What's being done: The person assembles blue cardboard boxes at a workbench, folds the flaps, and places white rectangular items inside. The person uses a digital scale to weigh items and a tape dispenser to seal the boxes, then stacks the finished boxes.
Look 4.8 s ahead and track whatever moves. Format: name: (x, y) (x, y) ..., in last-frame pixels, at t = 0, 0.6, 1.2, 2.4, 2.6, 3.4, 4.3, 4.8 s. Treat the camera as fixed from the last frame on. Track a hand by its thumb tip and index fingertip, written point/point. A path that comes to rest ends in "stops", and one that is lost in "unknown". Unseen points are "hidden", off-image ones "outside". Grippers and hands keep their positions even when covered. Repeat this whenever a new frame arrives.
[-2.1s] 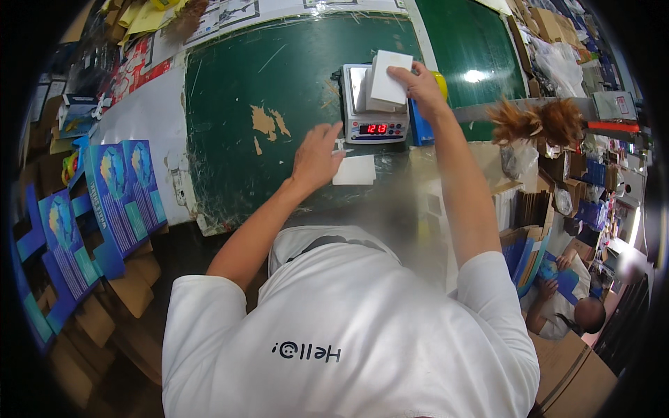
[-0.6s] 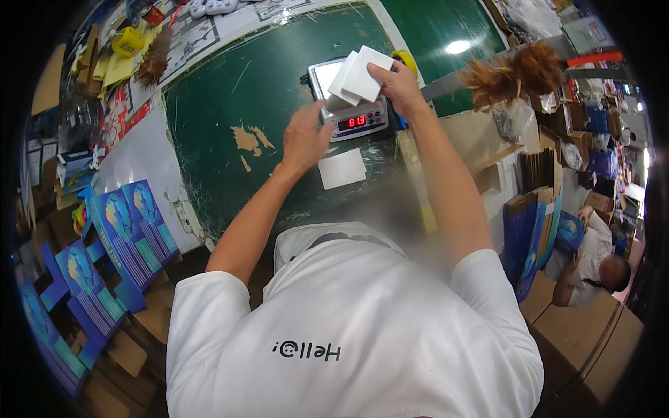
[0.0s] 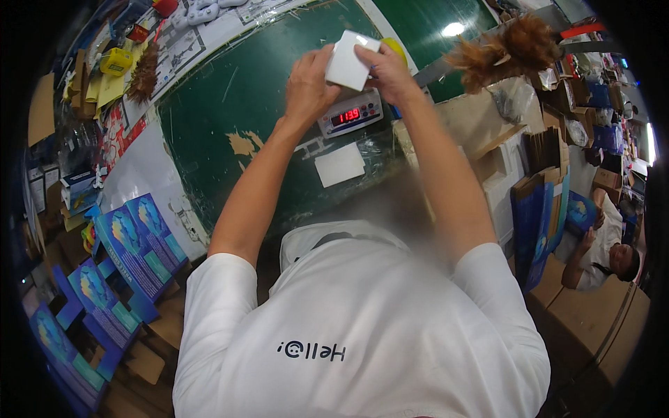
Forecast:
handful of small white boxes: (351, 61) (439, 121) (363, 76) hidden hidden hidden hidden hidden
stack of small white boxes: (340, 165) (340, 165) (351, 163) (354, 165) (345, 166) (336, 162) (334, 161) (390, 205)
small white box: hidden (346, 65) (338, 70) (338, 70) (338, 70) (369, 76) hidden hidden
left hand: (343, 85)/(334, 44) (340, 89)/(337, 62) (341, 184)/(345, 150) (351, 181)/(351, 146) (346, 145)/(344, 111) (337, 132)/(336, 89) (324, 170)/(319, 157) (365, 198)/(368, 194)
right hand: (356, 49)/(359, 48) (456, 114)/(460, 107) (370, 64)/(373, 70) (365, 88)/(376, 75) (378, 138)/(389, 126) (347, 177)/(361, 160) (342, 167)/(344, 154) (374, 204)/(409, 182)

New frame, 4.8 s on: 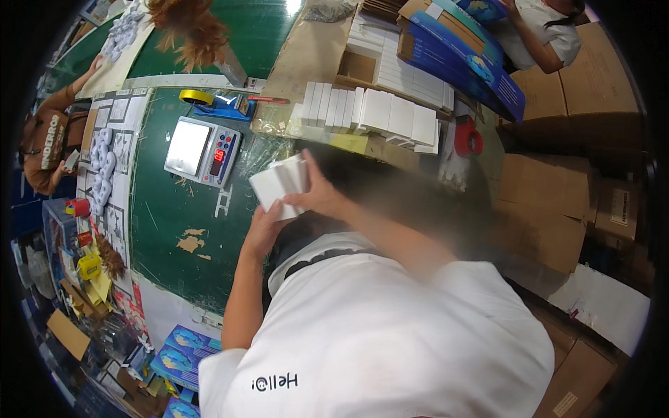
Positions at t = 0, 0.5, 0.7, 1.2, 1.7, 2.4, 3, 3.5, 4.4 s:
stack of small white boxes: (280, 188) (358, 115) (381, 95) (364, 47) (334, 33) (375, 88) (408, 76) (408, 76) hidden
blue whale shark cardboard box: (460, 57) (460, 57) (460, 57) (460, 57) (460, 57) (460, 57) (460, 57) (447, 46) (354, 119)
white paper strip: hidden hidden (435, 10) (435, 10) (435, 10) (435, 10) (435, 10) (435, 10) (341, 95)
left hand: (276, 199)/(285, 191) (331, 127)/(327, 119) (351, 107)/(342, 98) (325, 58)/(315, 58) (310, 59)/(309, 60) (348, 111)/(340, 96) (372, 110)/(356, 84) (351, 109)/(329, 93) (401, 205)/(387, 182)
right hand: (283, 197)/(305, 151) (350, 136)/(368, 104) (366, 122)/(390, 94) (350, 75)/(373, 54) (339, 76)/(365, 54) (403, 115)/(423, 103) (436, 95)/(448, 81) (462, 58)/(460, 35) (421, 220)/(411, 185)

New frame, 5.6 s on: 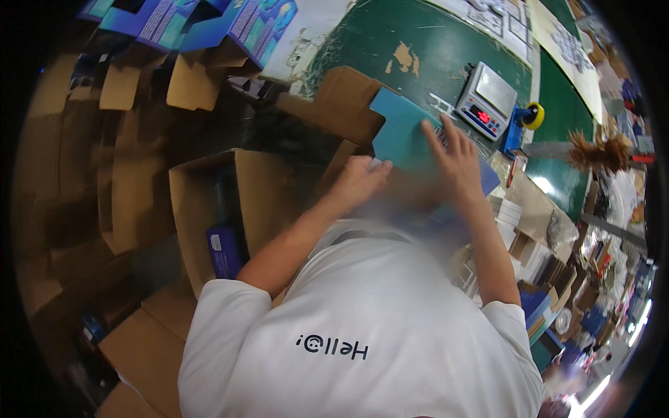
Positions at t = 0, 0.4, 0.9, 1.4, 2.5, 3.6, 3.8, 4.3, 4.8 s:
blue whale shark cardboard box: (402, 146) (417, 130) (444, 105) outside (430, 52) (434, 57) (431, 60) (438, 67) (449, 72)
white paper strip: (375, 165) (309, 150) hidden hidden hidden hidden hidden hidden hidden
left hand: (388, 165)/(384, 176) (308, 138)/(315, 139) (349, 133)/(352, 125) outside (421, 41)/(404, 10) (395, 85)/(415, 71) (403, 71)/(410, 57) (401, 95)/(436, 86) (398, 92)/(427, 81)
right hand: (422, 176)/(427, 122) (454, 148)/(459, 95) (465, 129)/(495, 77) (442, 30)/outside (446, 114)/(456, 87) (468, 83)/(476, 71) (395, 104)/(409, 91) (432, 120)/(435, 113) (525, 148)/(518, 154)

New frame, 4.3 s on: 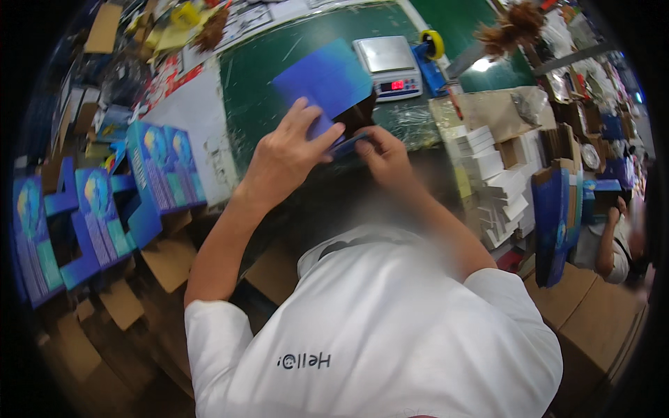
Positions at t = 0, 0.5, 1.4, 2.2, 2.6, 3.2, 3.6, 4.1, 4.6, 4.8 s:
blue whale shark cardboard box: (326, 96) (340, 94) (337, 90) (324, 102) (344, 109) (344, 107) (340, 102) (342, 102) (332, 109) (330, 114)
left hand: (321, 157)/(338, 128) (316, 159)/(329, 130) (329, 149)/(325, 113) (319, 85)/(314, 60) (324, 97)/(321, 68) (331, 108)/(325, 66) (346, 100)/(330, 59) (327, 100)/(340, 85) (290, 102)/(299, 93) (285, 114)/(296, 97)
right hand: (360, 144)/(358, 134) (447, 74)/(446, 83) (386, 129)/(380, 129) (306, 165)/(318, 150) (454, 70)/(455, 73) (444, 91)/(438, 95) (372, 85)/(362, 79) (390, 90)/(391, 87) (439, 74)/(441, 80) (439, 73)/(438, 80)

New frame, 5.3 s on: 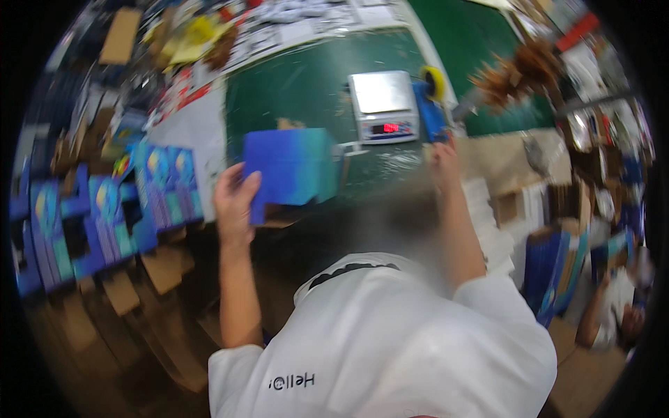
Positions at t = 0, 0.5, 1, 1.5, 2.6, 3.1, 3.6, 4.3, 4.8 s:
blue whale shark cardboard box: (289, 169) (311, 173) (315, 180) (293, 155) (325, 257) (319, 264) (306, 260) (206, 234) (138, 197)
left hand: (255, 174)/(246, 163) (269, 171)/(244, 148) (264, 208)/(249, 188) (320, 188)/(318, 183) (345, 290)/(337, 272) (332, 276)/(327, 257) (293, 258)/(266, 225) (169, 232)/(165, 221) (104, 200)/(104, 195)
right hand: (437, 141)/(434, 147) (249, 168)/(251, 157) (268, 168)/(258, 164) (247, 128)/(252, 116) (396, 277)/(390, 254) (402, 292)/(384, 280) (298, 230)/(285, 205) (177, 177)/(142, 176) (155, 206)/(167, 178)

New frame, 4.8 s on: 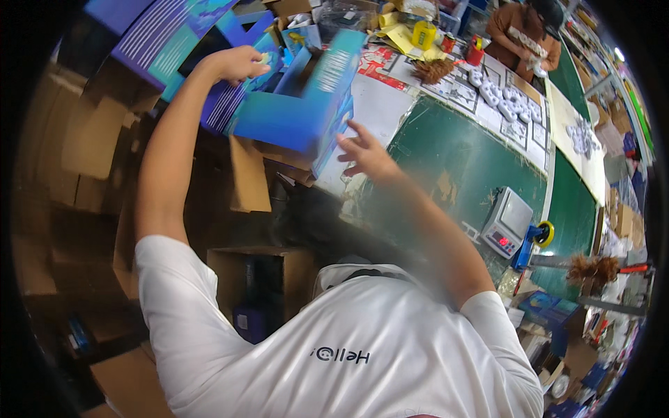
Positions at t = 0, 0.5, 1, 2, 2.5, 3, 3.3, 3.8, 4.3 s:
blue whale shark cardboard box: (298, 104) (282, 93) (294, 88) stops
blue whale shark cardboard box: (549, 319) (549, 319) (549, 319) (549, 319) (566, 328) (552, 285) (482, 166) (267, 34) (242, 44)
left hand: (270, 67)/(264, 63) (283, 106)/(280, 81) (249, 90)/(254, 80) (471, 299)/(476, 289) (479, 316)/(482, 306) (545, 318)/(546, 305) (543, 204)/(538, 188) (331, 35)/(335, 21) (288, 51)/(280, 41)
right hand: (334, 137)/(347, 123) (322, 137)/(319, 142) (328, 139)/(327, 143) (535, 367)/(536, 367) (566, 342)/(570, 341) (562, 360)/(575, 353) (491, 265)/(495, 249) (430, 232)/(423, 236) (464, 237)/(457, 243)

